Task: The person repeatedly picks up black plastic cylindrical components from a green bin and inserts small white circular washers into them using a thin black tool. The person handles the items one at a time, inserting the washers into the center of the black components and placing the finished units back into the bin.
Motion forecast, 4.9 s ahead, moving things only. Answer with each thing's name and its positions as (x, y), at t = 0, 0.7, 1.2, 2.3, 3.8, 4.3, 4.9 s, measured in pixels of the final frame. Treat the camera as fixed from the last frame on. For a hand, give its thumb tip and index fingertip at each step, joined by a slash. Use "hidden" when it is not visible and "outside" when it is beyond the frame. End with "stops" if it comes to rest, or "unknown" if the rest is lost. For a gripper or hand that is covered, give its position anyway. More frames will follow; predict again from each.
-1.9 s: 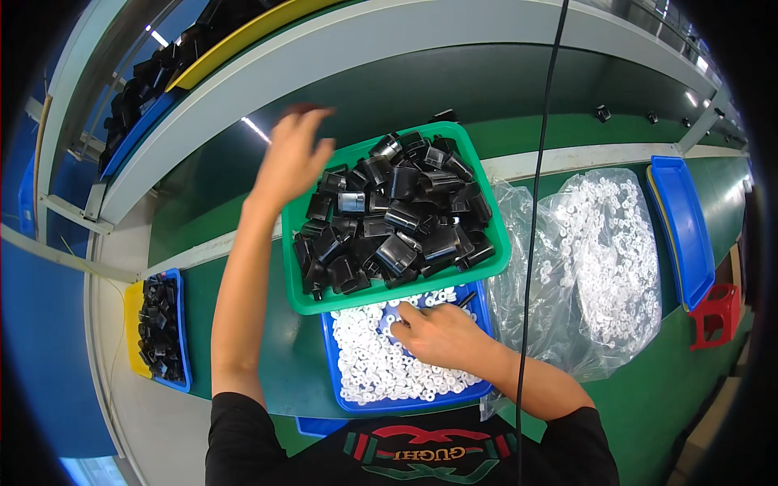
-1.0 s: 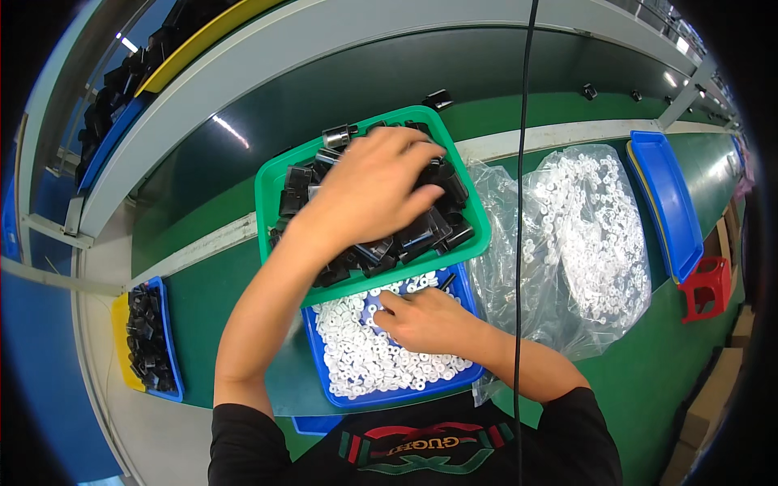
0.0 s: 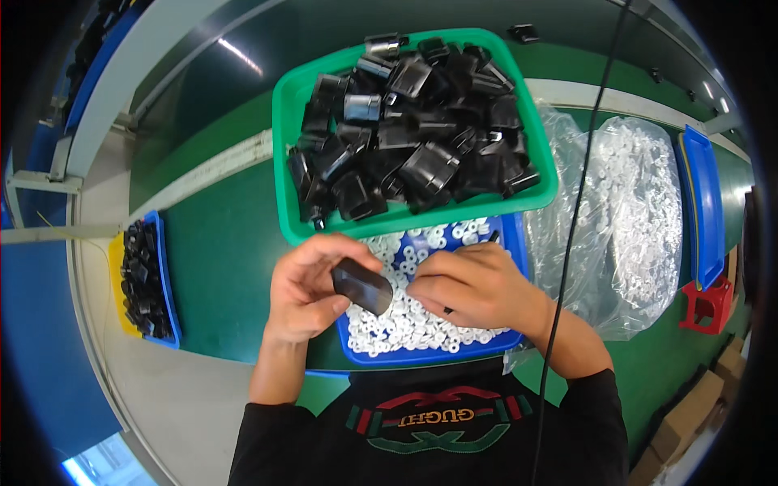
black plastic cylindrical component: (361, 286) (407, 299) (411, 300) (400, 311) (380, 300) (339, 290) (227, 105)
thin black rod tool: (489, 242) (468, 289) (471, 309) hidden hidden (501, 234) (494, 228)
left hand: (348, 304)/(360, 243) (404, 315)/(394, 289) (405, 319)/(393, 289) (410, 316)/(414, 287) (412, 316)/(394, 289) (369, 322)/(353, 273) (241, 100)/(220, 100)
right hand: (426, 296)/(422, 290) (421, 323)/(410, 298) (419, 319)/(405, 276) (448, 304)/(436, 299) (378, 337)/(412, 340) (460, 295)/(465, 296) (436, 269)/(437, 261)

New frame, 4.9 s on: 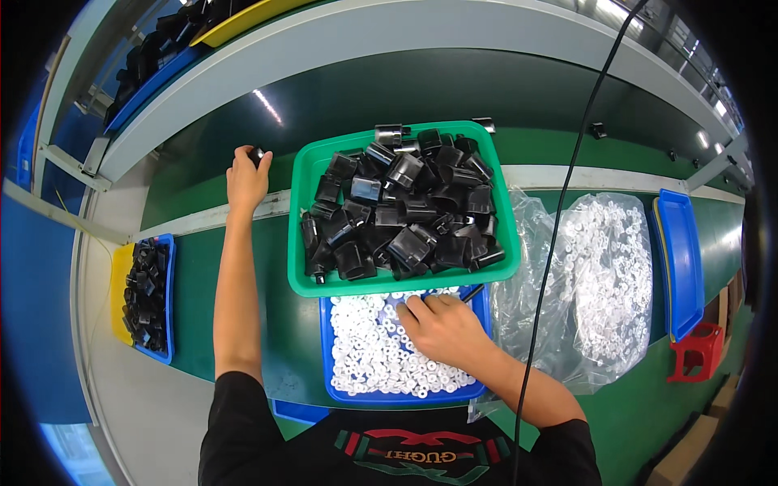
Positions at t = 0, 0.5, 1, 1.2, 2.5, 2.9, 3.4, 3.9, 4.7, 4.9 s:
black plastic cylindrical component: (257, 156) (268, 156) (287, 157) stops
black plastic cylindrical component: (405, 170) (405, 170) (410, 167) (391, 217) (400, 338) (418, 360) (403, 347) (403, 352) (399, 359) (399, 358)
thin black rod tool: (470, 295) (475, 295) (473, 293) (479, 295) (454, 348) (460, 357) (458, 330) (455, 333) (451, 337) (448, 339)
small white washer: hidden hidden hidden hidden (415, 329) (416, 352) (409, 343) (407, 348) (400, 351) (399, 351)
left hand: (269, 153)/(251, 148) (281, 137)/(284, 122) (418, 178)/(403, 152) (396, 238)/(404, 192) (396, 363)/(405, 306) (361, 360)/(372, 317) (344, 315)/(350, 317) (346, 323)/(355, 319) (389, 372)/(408, 326) (396, 375)/(411, 340)
right hand: (417, 326)/(419, 319) (421, 326)/(413, 312) (418, 322)/(410, 313) (424, 326)/(423, 319) (424, 344)/(415, 323) (424, 368)/(422, 337) (414, 352)/(413, 328) (410, 362)/(413, 334) (409, 368)/(407, 340) (422, 361)/(414, 340)

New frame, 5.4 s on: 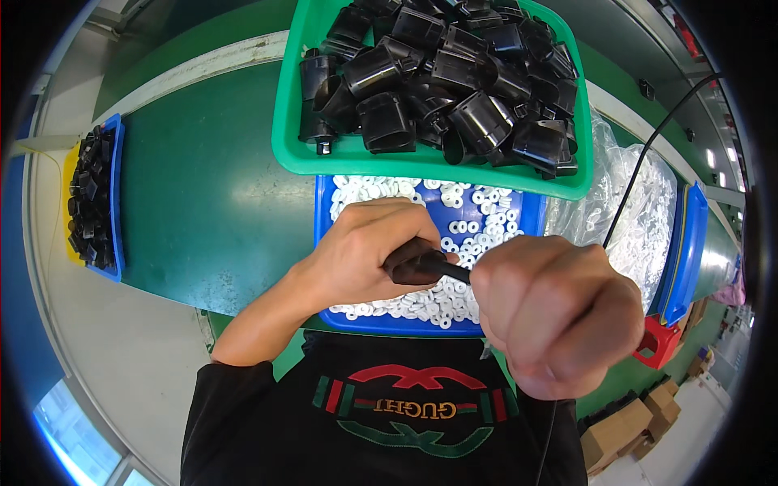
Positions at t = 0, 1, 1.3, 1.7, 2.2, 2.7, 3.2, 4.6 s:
black plastic cylindrical component: (412, 262) (410, 265) (398, 254) (359, 246) (194, 30) outside hidden hidden
thin black rod tool: (455, 271) hidden hidden (521, 268) (509, 222) (501, 216) (494, 217) (502, 282)
left hand: (427, 268)/(426, 248) (436, 276)/(419, 244) (421, 263)/(411, 231) (386, 229)/(370, 230) (182, 29)/(218, 26) (302, 2)/outside outside (393, 254)/(411, 209)
right hand: (488, 369)/(545, 367) (420, 311)/(475, 326) (396, 312)/(437, 329) (519, 398)/(518, 408) (427, 238)/(428, 223) (424, 229)/(424, 213) (420, 234)/(423, 225) (446, 270)/(452, 264)

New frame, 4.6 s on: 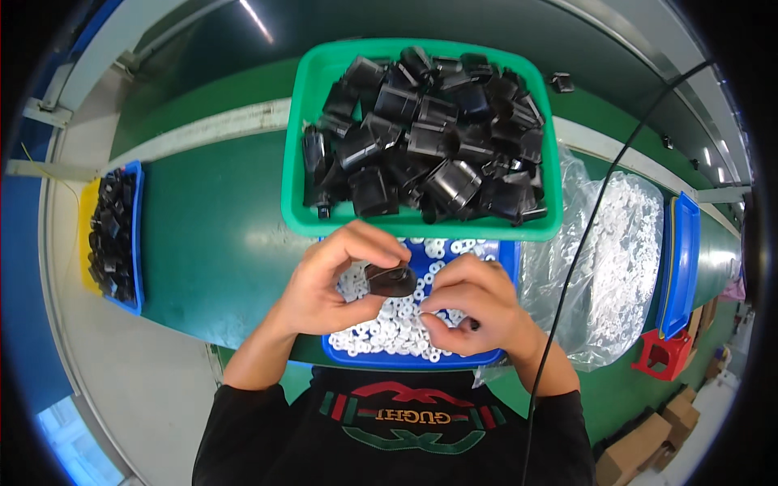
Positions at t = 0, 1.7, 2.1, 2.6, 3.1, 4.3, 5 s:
black plastic cylindrical component: (390, 279) (411, 308) (415, 304) (410, 310) (407, 331) (391, 299) (390, 299)
thin black rod tool: (474, 318) (483, 296) (483, 295) (478, 296) (471, 306) (443, 319) (395, 310)
small white washer: hidden hidden (425, 299) (419, 305) (416, 325) hidden hidden
left hand: (382, 300)/(391, 264) (400, 328)/(406, 287) (315, 262)/(309, 254) (335, 275)/(335, 286) (344, 280)/(369, 276) (403, 315)/(421, 287) (398, 320)/(412, 289)
right hand: (427, 311)/(428, 306) (425, 321)/(424, 285) (428, 314)/(432, 286) (423, 320)/(422, 291) (424, 335)/(423, 311) (501, 391)/(523, 387) (414, 338)/(447, 361)

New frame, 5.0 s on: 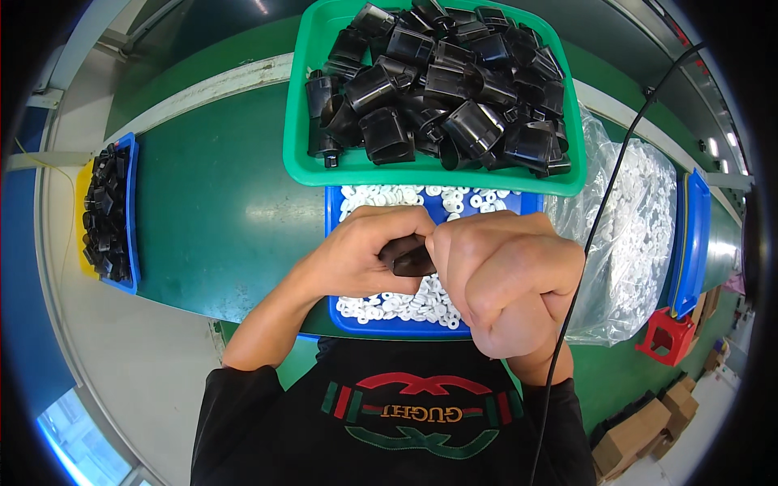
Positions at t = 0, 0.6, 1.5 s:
black plastic cylindrical component: (406, 256) (406, 262) (347, 225)
thin black rod tool: (422, 258) (476, 232) (516, 212)
left hand: (415, 281)/(430, 245) (425, 283)/(423, 254) (364, 249)/(369, 214)
right hand: (448, 291)/(484, 321) (427, 298)/(469, 319) (445, 249)/(448, 247)

